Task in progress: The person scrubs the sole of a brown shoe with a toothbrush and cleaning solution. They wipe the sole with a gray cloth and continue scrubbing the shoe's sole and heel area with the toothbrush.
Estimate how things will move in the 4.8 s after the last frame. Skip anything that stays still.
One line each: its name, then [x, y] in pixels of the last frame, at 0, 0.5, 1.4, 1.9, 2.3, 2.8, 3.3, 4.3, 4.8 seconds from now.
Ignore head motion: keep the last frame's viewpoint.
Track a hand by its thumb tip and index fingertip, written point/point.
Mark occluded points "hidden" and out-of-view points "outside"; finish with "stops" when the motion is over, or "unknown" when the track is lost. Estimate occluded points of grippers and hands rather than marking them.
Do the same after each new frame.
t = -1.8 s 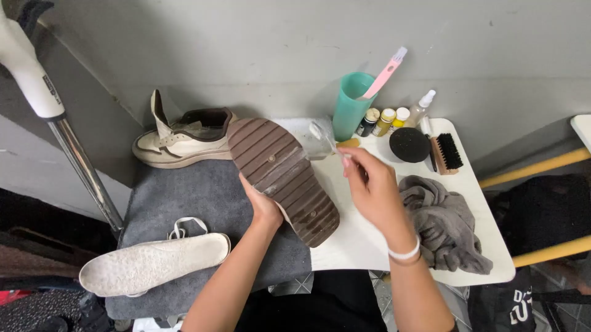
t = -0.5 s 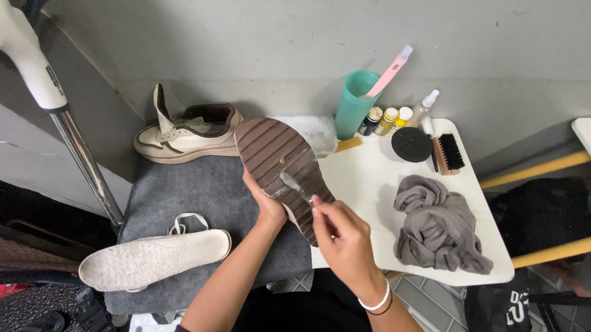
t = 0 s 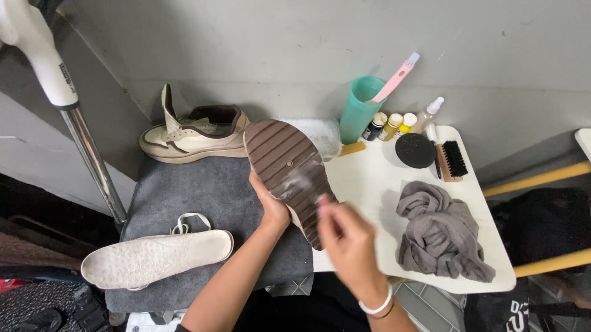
clear white toothbrush: [319, 196] [334, 187] [327, 190] [302, 214] [335, 186] [315, 199] [325, 187] [317, 192] [303, 205]
left hand: [249, 172]/[268, 153] [250, 171]/[269, 153] [249, 168]/[267, 149] [278, 172]/[255, 154] [250, 168]/[268, 149] [254, 170]/[260, 151] [258, 171]/[268, 150] stops
right hand: [319, 213]/[316, 214] [337, 202]/[333, 197] [330, 204]/[326, 202] [311, 227]/[306, 216] [340, 198]/[337, 188] [323, 210]/[319, 205] [328, 200]/[324, 199] [320, 204]/[317, 206] [306, 219]/[303, 218]

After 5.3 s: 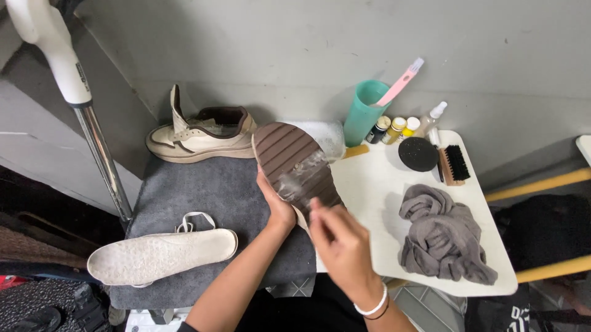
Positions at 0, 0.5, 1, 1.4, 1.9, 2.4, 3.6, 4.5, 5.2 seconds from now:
clear white toothbrush: [311, 203] [318, 198] [321, 196] [318, 197] [349, 175] [328, 194] [347, 181] [314, 202] [342, 189]
left hand: [265, 172]/[268, 154] [276, 177]/[260, 162] [263, 169]/[277, 155] [258, 170]/[265, 153] [261, 167]/[271, 146] [263, 164]/[281, 151] [264, 168]/[271, 148] [259, 176]/[267, 161] [262, 166]/[280, 149]
right hand: [313, 216]/[310, 210] [319, 213]/[317, 207] [322, 209]/[320, 207] [320, 207]/[315, 210] [357, 188]/[351, 188] [331, 208]/[327, 208] [356, 193]/[348, 191] [317, 214]/[315, 213] [344, 202]/[341, 195]

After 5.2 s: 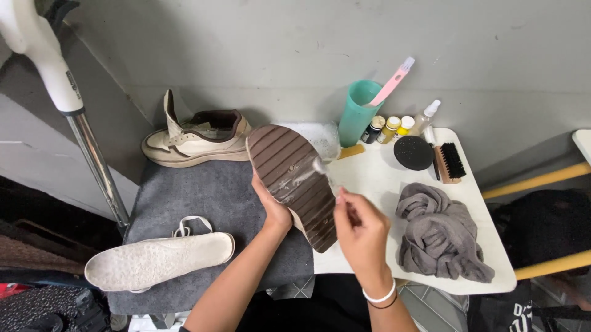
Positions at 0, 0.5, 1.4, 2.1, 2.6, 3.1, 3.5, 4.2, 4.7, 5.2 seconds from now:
clear white toothbrush: [336, 190] [304, 212] [330, 190] [338, 182] [329, 190] [310, 202] [328, 185] [317, 193] stops
left hand: [256, 168]/[275, 151] [259, 176]/[257, 161] [255, 169]/[270, 152] [257, 167]/[275, 149] [250, 172]/[268, 153] [251, 173]/[267, 155] [259, 167]/[274, 148] [257, 172]/[266, 153] [260, 172]/[266, 153] [255, 167]/[272, 149]
right hand: [338, 202]/[335, 195] [309, 225]/[306, 222] [336, 203]/[334, 198] [339, 196]/[335, 192] [331, 204]/[327, 200] [314, 214]/[309, 206] [330, 198]/[326, 196] [319, 205]/[315, 206] [318, 207]/[315, 195] [321, 205]/[317, 203]

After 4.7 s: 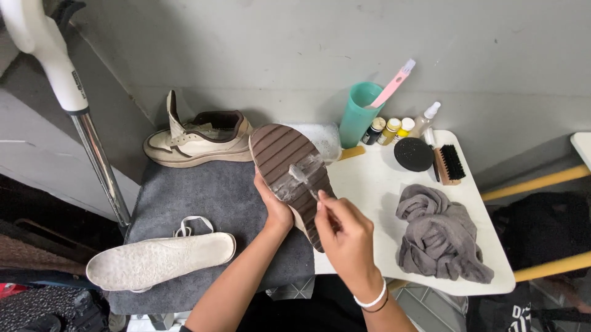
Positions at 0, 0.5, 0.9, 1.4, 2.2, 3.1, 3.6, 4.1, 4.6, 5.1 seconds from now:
clear white toothbrush: [316, 195] [318, 193] [338, 186] [300, 214] [338, 179] [330, 183] [322, 191] [296, 210] [312, 197] [302, 208]
left hand: [262, 173]/[268, 155] [256, 168]/[274, 151] [254, 172]/[271, 151] [266, 176]/[257, 164] [255, 173]/[265, 156] [257, 171]/[271, 152] [254, 169]/[273, 151] [268, 176]/[255, 161] [257, 176]/[261, 157] [259, 176]/[261, 159]
right hand: [319, 208]/[317, 196] [322, 206]/[319, 204] [343, 197]/[340, 190] [306, 227]/[302, 219] [344, 190]/[339, 190] [330, 196]/[327, 193] [324, 202]/[320, 201] [301, 220]/[298, 211] [314, 210]/[311, 207] [305, 220]/[302, 218]

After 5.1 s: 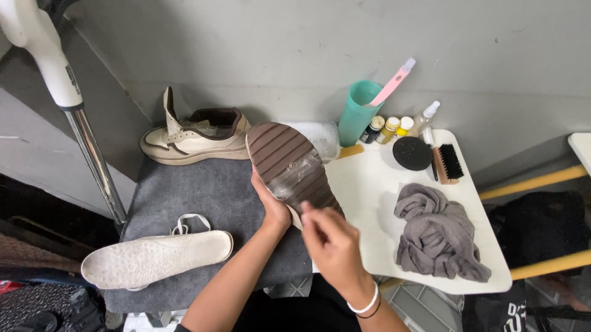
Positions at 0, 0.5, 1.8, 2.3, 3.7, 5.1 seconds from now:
clear white toothbrush: [301, 207] [330, 186] [330, 181] [324, 187] [310, 200] [308, 199]
left hand: [257, 174]/[260, 157] [255, 168]/[258, 149] [254, 168]/[272, 149] [254, 169]/[269, 149] [264, 176]/[254, 160] [253, 171]/[265, 151]
right hand: [305, 219]/[301, 217] [335, 196]/[332, 196] [331, 192]/[326, 191] [330, 200]/[326, 195] [312, 214]/[309, 215] [314, 210]/[310, 198]

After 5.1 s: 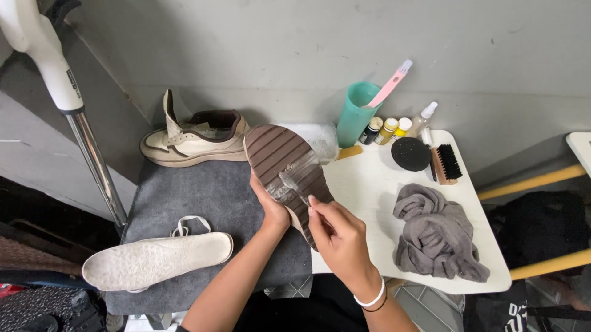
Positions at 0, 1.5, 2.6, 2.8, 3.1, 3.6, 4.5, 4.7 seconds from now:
clear white toothbrush: [307, 201] [301, 209] [338, 179] [330, 182] [282, 226] [337, 185] [333, 181] [306, 205]
left hand: [253, 173]/[264, 154] [271, 181]/[252, 166] [256, 168]/[267, 153] [253, 174]/[263, 158] [255, 170]/[275, 162] [252, 172]/[275, 155] [253, 169]/[267, 154] [249, 178]/[252, 159]
right hand: [313, 212]/[309, 200] [305, 221]/[304, 222] [346, 190]/[341, 185] [335, 193]/[331, 191] [291, 237]/[284, 226] [342, 196]/[337, 195] [339, 193]/[331, 192] [309, 217]/[303, 221]

